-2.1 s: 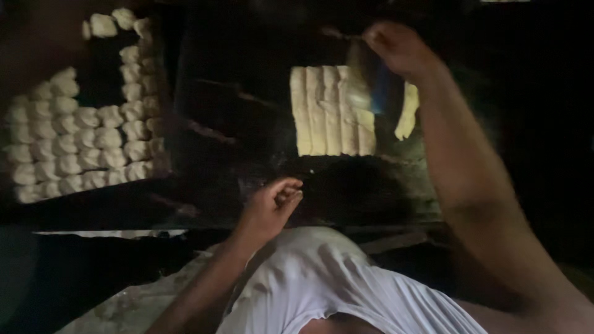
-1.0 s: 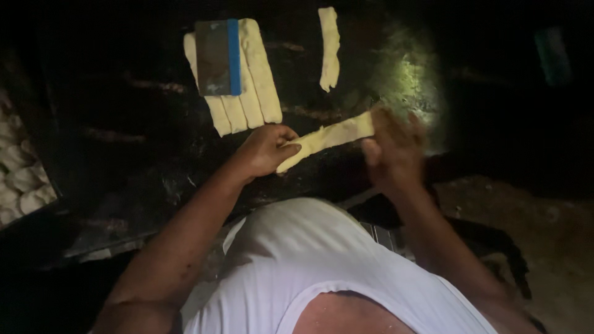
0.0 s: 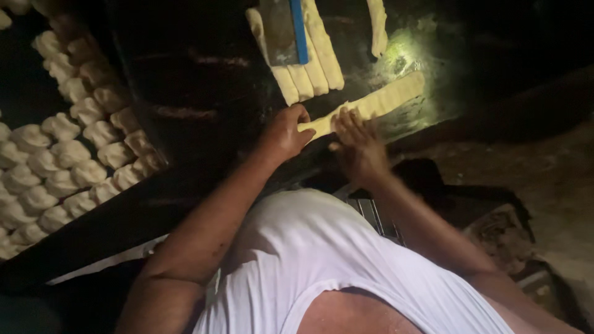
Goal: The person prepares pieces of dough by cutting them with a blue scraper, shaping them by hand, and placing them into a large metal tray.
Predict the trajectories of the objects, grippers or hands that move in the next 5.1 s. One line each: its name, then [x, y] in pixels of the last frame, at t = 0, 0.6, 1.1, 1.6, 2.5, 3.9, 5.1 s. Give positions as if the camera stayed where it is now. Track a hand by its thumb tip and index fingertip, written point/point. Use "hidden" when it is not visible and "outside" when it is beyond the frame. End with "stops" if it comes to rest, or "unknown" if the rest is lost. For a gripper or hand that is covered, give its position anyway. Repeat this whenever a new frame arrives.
dough scraper with blue handle: [284, 30] [284, 30] [284, 30] [313, 41] [407, 99] [303, 48] [303, 48]
short ragged dough strip: [378, 26] [378, 26] [378, 26] [378, 26] [378, 26] [392, 15] [344, 91]
small cut dough piece: hidden hidden hidden hidden [294, 133] [275, 138] [293, 137]
left hand: [312, 133]/[304, 122] [306, 135]/[298, 129] [295, 121]/[294, 113] [305, 117]/[291, 103] [283, 123]/[282, 122] [276, 143]/[269, 134] [276, 134]/[285, 129]
right hand: [338, 136]/[342, 111] [318, 154]/[314, 124] [321, 119]/[311, 114] outside [404, 81]/[406, 67] [389, 49]/[384, 45] [287, 155]/[288, 140]

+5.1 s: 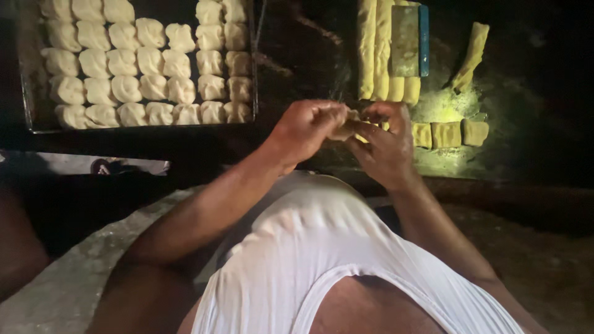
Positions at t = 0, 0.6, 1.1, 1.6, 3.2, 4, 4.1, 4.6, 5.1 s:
short ragged dough strip: [471, 58] [471, 58] [471, 58] [471, 58] [471, 58] [471, 58] [495, 12] [449, 33] [449, 33]
small cut dough piece: [351, 122] [353, 115] [334, 115] [319, 115] hidden hidden hidden hidden hidden
small cut dough piece: [374, 131] [374, 131] [374, 131] [374, 131] [374, 131] [323, 120] [318, 115] [315, 111] [335, 112]
left hand: [340, 113]/[348, 113] [349, 140]/[345, 103] [331, 123]/[328, 119] [269, 98]/[265, 69] [232, 90]/[232, 68] [323, 125]/[326, 117] [321, 123]/[324, 114] [317, 120]/[320, 104] [345, 127]/[338, 125]
right hand: [339, 137]/[348, 122] [354, 104]/[364, 92] [340, 113]/[341, 97] [329, 106]/[327, 102] outside [418, 86]/[423, 84] [435, 69]/[441, 66] [404, 106]/[399, 106] [344, 108]/[342, 95]

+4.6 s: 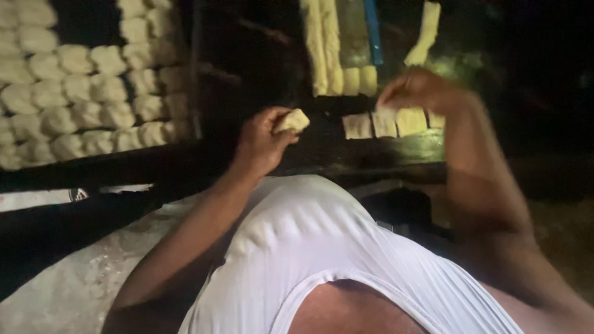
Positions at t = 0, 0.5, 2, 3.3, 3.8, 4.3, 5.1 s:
small cut dough piece: [293, 122] [310, 124] [294, 112] outside hidden hidden hidden
small cut dough piece: [357, 126] [357, 126] [357, 126] [357, 126] [357, 126] [357, 126] [325, 128]
left hand: [297, 130]/[299, 112] [324, 137]/[318, 135] [299, 119]/[306, 103] [173, 119]/[159, 91] [170, 72]/[161, 54] [130, 15]/[129, 8] [299, 139]/[297, 101]
right hand: [388, 102]/[382, 102] [322, 116]/[318, 103] [316, 142]/[317, 130] outside [296, 19]/[294, 9] [365, 97]/[362, 89] [337, 135]/[335, 124]

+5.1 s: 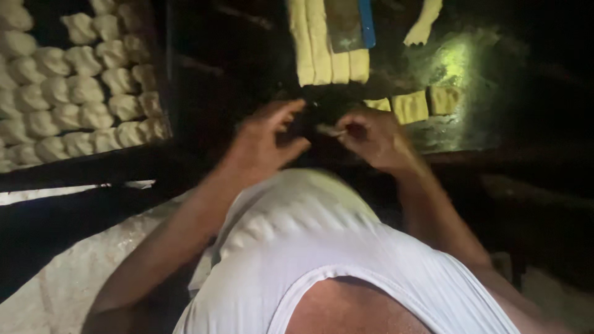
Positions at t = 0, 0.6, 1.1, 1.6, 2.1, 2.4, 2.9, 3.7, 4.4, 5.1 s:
short ragged dough strip: [424, 22] [438, 3] [437, 34] stops
small cut dough piece: [330, 131] [290, 116] [284, 131] [289, 128] [303, 120] [277, 121] [204, 145] hidden hidden hidden
small cut dough piece: [378, 107] [378, 107] [378, 107] [378, 107] [378, 107] [378, 107] [378, 107] [378, 107] [378, 107] [350, 77]
left hand: [304, 143]/[301, 104] [288, 124]/[286, 115] [313, 133]/[311, 121] [296, 105]/[308, 106] [312, 118]/[299, 104] [295, 106]/[304, 87] [258, 124]/[236, 79] [171, 136]/[153, 114] [289, 125]/[294, 109] [340, 98]/[332, 75]
right hand: [343, 136]/[341, 124] [430, 7]/[430, 2] [309, 105]/[317, 90] [315, 132]/[313, 113] [331, 98]/[331, 89] [324, 123]/[315, 102] [272, 115]/[250, 93] outside [456, 65]/[452, 62] [443, 23]/[446, 22]

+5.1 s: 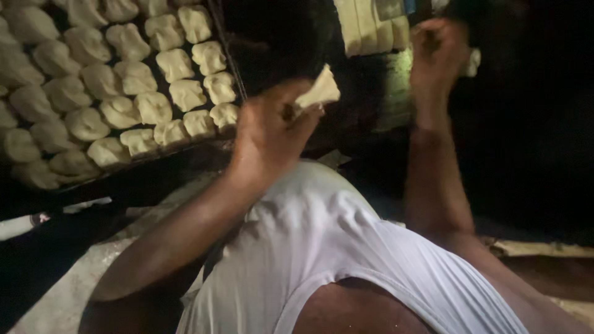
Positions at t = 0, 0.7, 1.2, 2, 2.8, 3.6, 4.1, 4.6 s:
small cut dough piece: [319, 90] [231, 77] [271, 105] [273, 119] [279, 99] [279, 106] hidden hidden
left hand: [311, 108]/[304, 84] [255, 93]/[247, 62] [306, 124]/[295, 97] [298, 129]/[278, 126] [297, 103]/[310, 79] [115, 125]/[89, 95] [128, 138]/[89, 105] [140, 141]/[116, 111]
right hand: [419, 27]/[422, 26] [418, 38]/[417, 30] [300, 75]/[304, 46] [312, 108]/[303, 74] [305, 101]/[301, 70] [285, 107]/[282, 81] outside outside

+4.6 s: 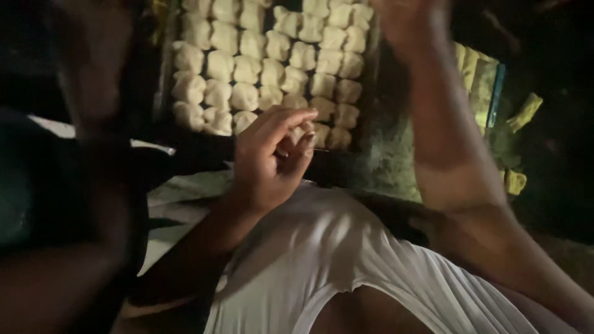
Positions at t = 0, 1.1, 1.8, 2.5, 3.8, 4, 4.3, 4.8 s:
small cut dough piece: hidden [410, 162] [395, 151] [378, 142] outside hidden hidden hidden
left hand: [311, 136]/[314, 110] [392, 165]/[395, 154] [379, 162]/[370, 154] [372, 147]/[375, 136] [268, 136]/[265, 112] [269, 132]/[268, 108] [274, 112]/[275, 91] outside
right hand: outside/[414, 0] [406, 160]/[405, 139] [389, 147]/[392, 131] [374, 160]/[383, 153] outside [331, 12]/outside [372, 62]/[367, 48] [416, 152]/[415, 140]

